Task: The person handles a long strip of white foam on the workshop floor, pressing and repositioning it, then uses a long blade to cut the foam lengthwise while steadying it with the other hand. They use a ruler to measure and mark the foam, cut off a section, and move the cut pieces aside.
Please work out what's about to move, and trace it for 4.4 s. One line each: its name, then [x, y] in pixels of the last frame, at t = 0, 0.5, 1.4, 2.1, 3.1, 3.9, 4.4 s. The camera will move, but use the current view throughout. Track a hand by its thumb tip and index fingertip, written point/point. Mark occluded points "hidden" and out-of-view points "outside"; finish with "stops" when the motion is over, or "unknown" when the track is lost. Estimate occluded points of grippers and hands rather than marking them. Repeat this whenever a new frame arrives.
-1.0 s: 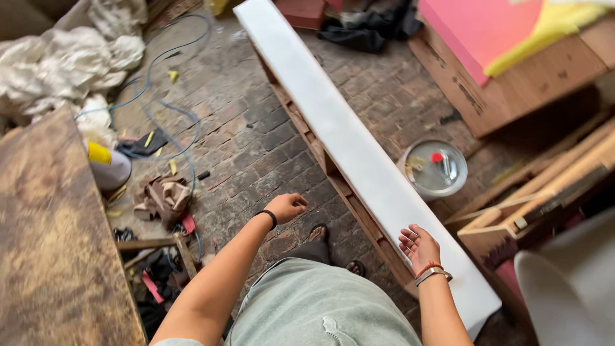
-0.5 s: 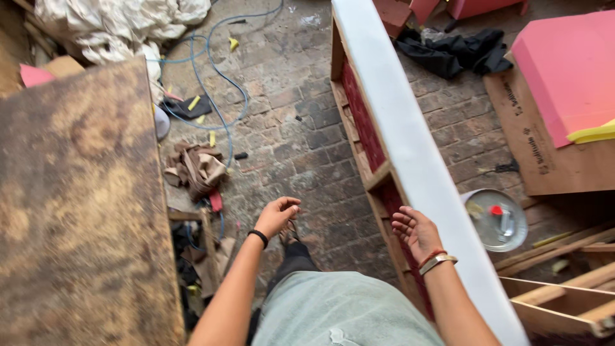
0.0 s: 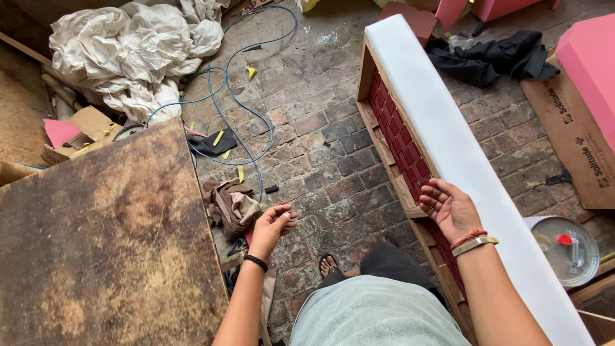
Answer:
left hand: [285, 214]/[289, 207] [264, 136]/[261, 134] outside outside outside outside outside
right hand: [441, 182]/[433, 182] [410, 80]/[405, 83] outside outside outside outside [614, 2]/[606, 4]

